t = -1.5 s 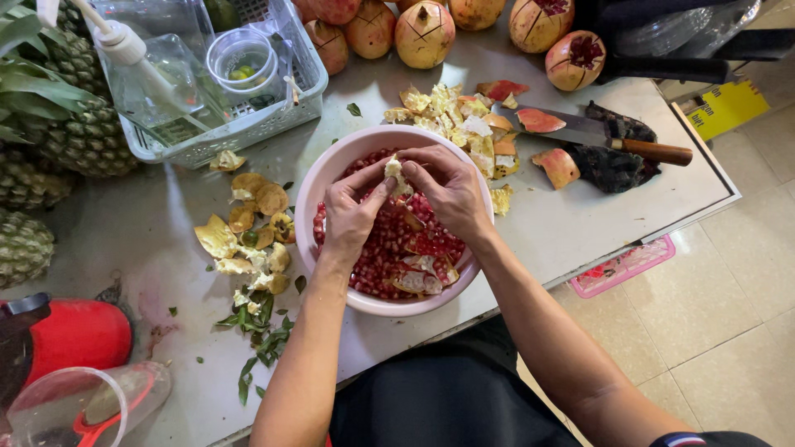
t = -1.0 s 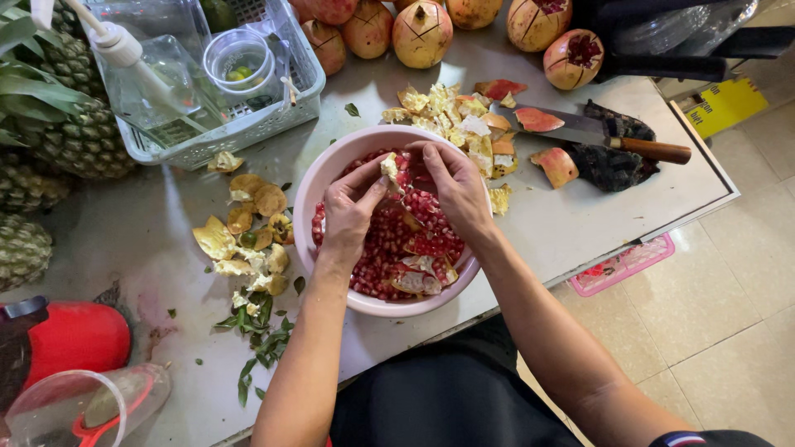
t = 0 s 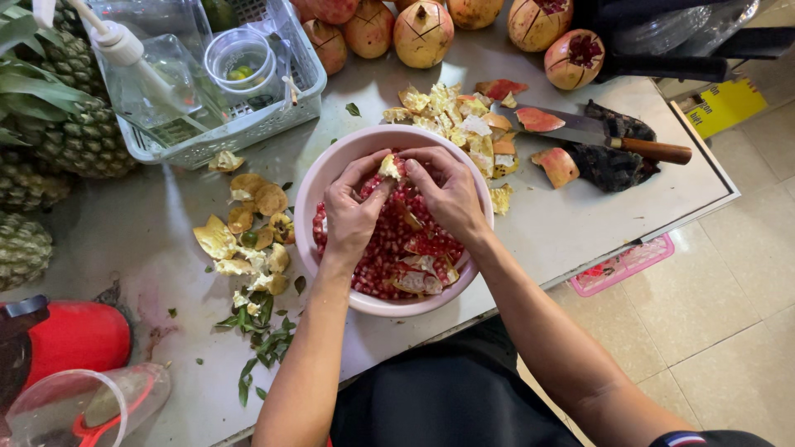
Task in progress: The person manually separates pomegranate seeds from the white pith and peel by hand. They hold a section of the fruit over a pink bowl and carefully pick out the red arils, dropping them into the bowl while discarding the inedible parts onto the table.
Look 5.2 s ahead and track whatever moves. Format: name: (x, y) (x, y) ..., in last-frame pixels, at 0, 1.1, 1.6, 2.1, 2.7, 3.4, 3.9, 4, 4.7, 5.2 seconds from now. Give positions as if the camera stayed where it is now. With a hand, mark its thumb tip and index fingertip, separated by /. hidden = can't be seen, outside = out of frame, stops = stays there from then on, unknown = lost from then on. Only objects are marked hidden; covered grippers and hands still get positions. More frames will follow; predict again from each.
small pomegranate piece with pale pith: (389, 169) (392, 174) (393, 175) (400, 176) (393, 170) (389, 165) (399, 166) (393, 163) (386, 183) (384, 185)
left hand: (391, 181)/(389, 153) (389, 187)/(393, 155) (390, 186)/(393, 160) (402, 198)/(400, 162) (398, 179)/(390, 152) (390, 179)/(383, 152) (394, 188)/(393, 161) (388, 183)/(385, 153) (372, 165)/(384, 174) (369, 159)/(386, 188)
right hand: (408, 164)/(401, 156) (406, 164)/(400, 160) (409, 163)/(401, 158) (409, 160)/(406, 149) (417, 156)/(400, 153) (404, 166)/(399, 152) (408, 163)/(402, 152) (410, 165)/(400, 147) (408, 166)/(396, 158) (393, 187)/(389, 178)

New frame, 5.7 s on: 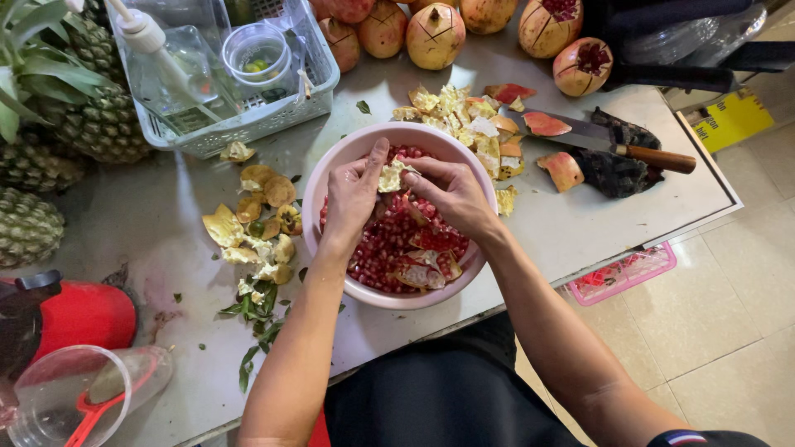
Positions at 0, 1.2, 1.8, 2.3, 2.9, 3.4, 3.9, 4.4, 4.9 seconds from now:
small pomegranate piece with pale pith: (394, 175) (432, 124) (469, 108) stops
left hand: (383, 145)/(388, 188) (419, 97)/(407, 139) (388, 134)/(390, 131) (371, 158)/(372, 151) (388, 164)/(385, 152) (411, 159)/(420, 153) (369, 153)/(368, 145) (380, 170)/(378, 161) (390, 156)/(392, 148)
right hand: (410, 179)/(399, 169) (454, 134)/(447, 117) (472, 129)/(472, 117) (414, 178)/(420, 166) (418, 169)/(419, 160) (420, 150)/(418, 149) (429, 148)/(428, 151) (418, 170)/(411, 160) (415, 162)/(407, 156)

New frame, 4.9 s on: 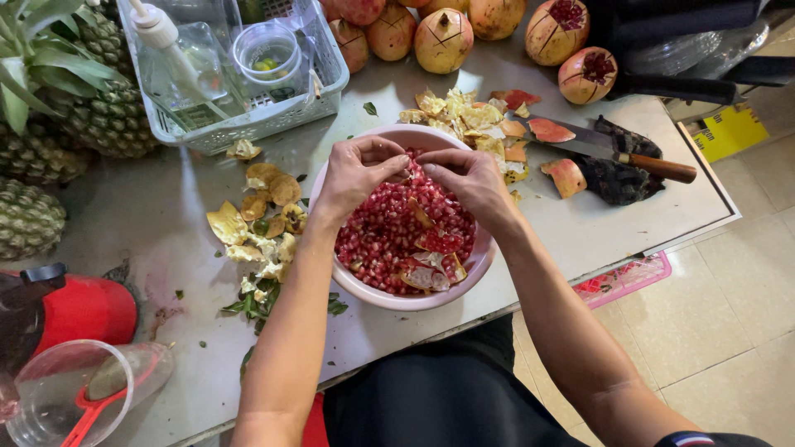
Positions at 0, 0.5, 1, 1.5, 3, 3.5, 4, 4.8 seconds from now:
pomegranate wedge with yellow rind and red seeds: (405, 171) (405, 171) (405, 171) (417, 165) (382, 166) (377, 156) stops
left hand: (401, 160)/(403, 153) (413, 168)/(417, 148) (400, 155)/(394, 148) (426, 179)/(415, 160) (370, 150)/(365, 149) (364, 145)/(363, 145) (356, 143)/(362, 145) (355, 143)/(361, 146)
right hand: (426, 167)/(418, 161) (425, 159)/(425, 155) (488, 119)/(492, 95) (460, 146)/(456, 134) (423, 158)/(411, 154) (419, 162)/(415, 159) (415, 168)/(408, 162) (424, 164)/(411, 155)

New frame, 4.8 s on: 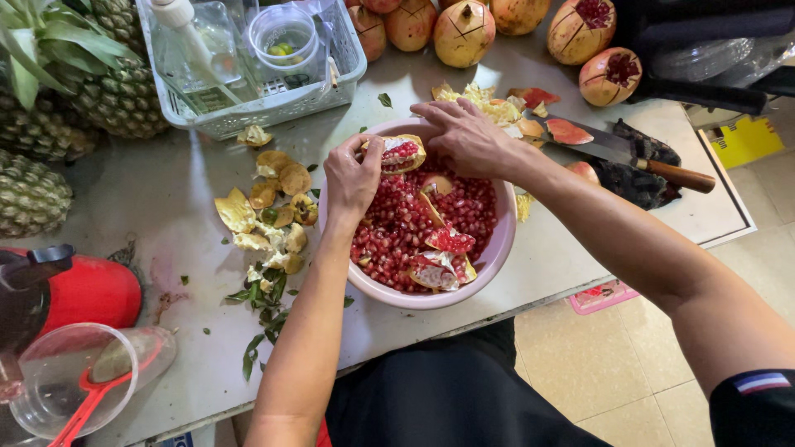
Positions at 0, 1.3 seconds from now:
pomegranate wedge with yellow rind and red seeds: (396, 154) (421, 159)
left hand: (377, 137)/(382, 141) (398, 132)/(413, 133)

